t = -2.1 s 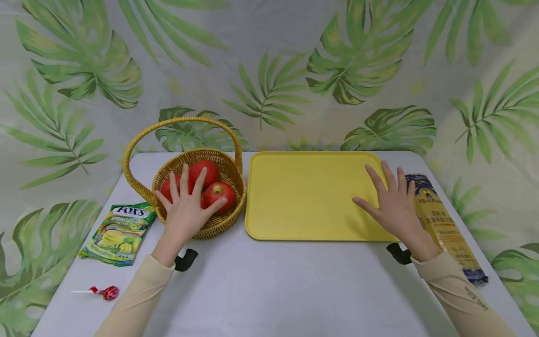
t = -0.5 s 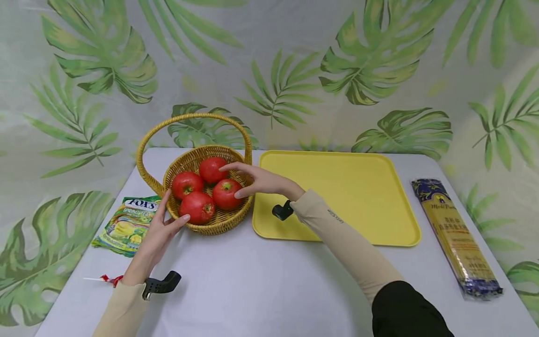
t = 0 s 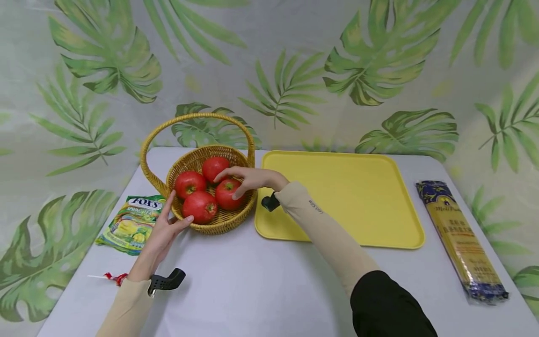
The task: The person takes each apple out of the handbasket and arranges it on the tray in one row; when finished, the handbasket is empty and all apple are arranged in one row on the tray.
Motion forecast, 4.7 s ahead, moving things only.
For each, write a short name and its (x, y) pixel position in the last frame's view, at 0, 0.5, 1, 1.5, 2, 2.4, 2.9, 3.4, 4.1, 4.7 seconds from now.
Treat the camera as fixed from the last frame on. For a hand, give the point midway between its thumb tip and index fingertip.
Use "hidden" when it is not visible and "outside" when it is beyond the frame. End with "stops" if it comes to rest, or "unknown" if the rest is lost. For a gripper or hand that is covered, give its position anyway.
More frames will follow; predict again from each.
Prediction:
red apple: (230, 195) (231, 194) (230, 192) (230, 186) (257, 178) (281, 176) (281, 181) stops
right hand: (229, 189) (230, 195) (229, 193) (229, 185) (255, 175) (278, 172) (278, 178) (276, 180) (243, 175) (195, 197)

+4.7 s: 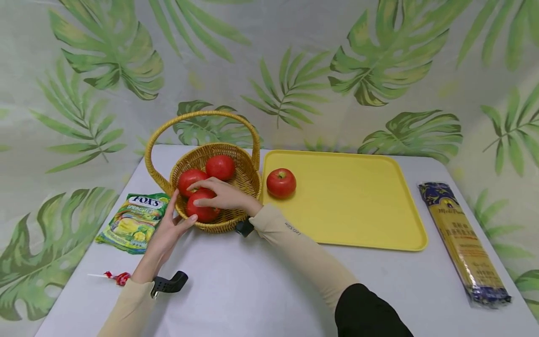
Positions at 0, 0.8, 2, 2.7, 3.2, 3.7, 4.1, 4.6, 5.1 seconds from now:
red apple: (204, 205) (210, 207) (258, 173) (306, 177) (317, 183) stops
right hand: (197, 196) (208, 204) (264, 170) (307, 174) (319, 181) (319, 185) (312, 175) (263, 170) (224, 157)

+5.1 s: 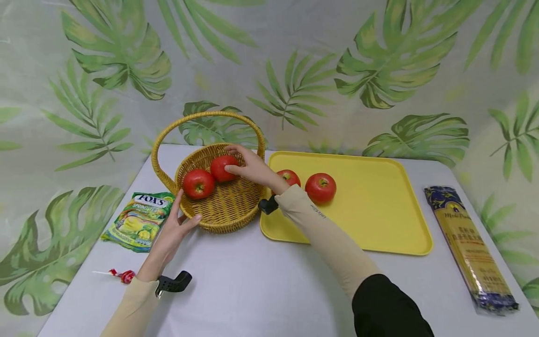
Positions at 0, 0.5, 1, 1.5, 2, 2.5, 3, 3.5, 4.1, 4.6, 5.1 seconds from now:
red apple: (225, 168) (224, 168) (227, 174) (228, 176) (231, 171) (263, 172) (312, 172) (351, 178) (358, 194) stops
right hand: (229, 158) (225, 158) (225, 167) (227, 166) (230, 165) (263, 168) (312, 166) (353, 173) (359, 188) (359, 177) (305, 171)

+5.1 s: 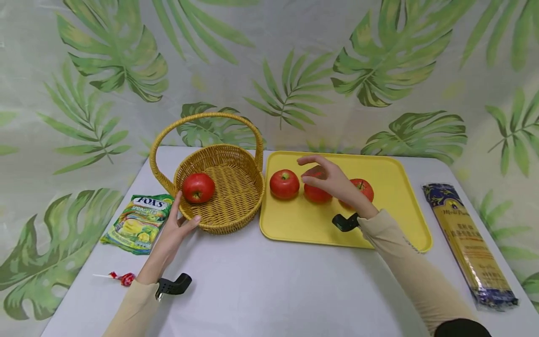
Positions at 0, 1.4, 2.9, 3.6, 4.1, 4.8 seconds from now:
red apple: (198, 188) (198, 189) (212, 179) (249, 175) (308, 165) (378, 168)
right hand: (304, 171) (199, 188) (214, 171) (253, 163) (313, 156) (385, 156)

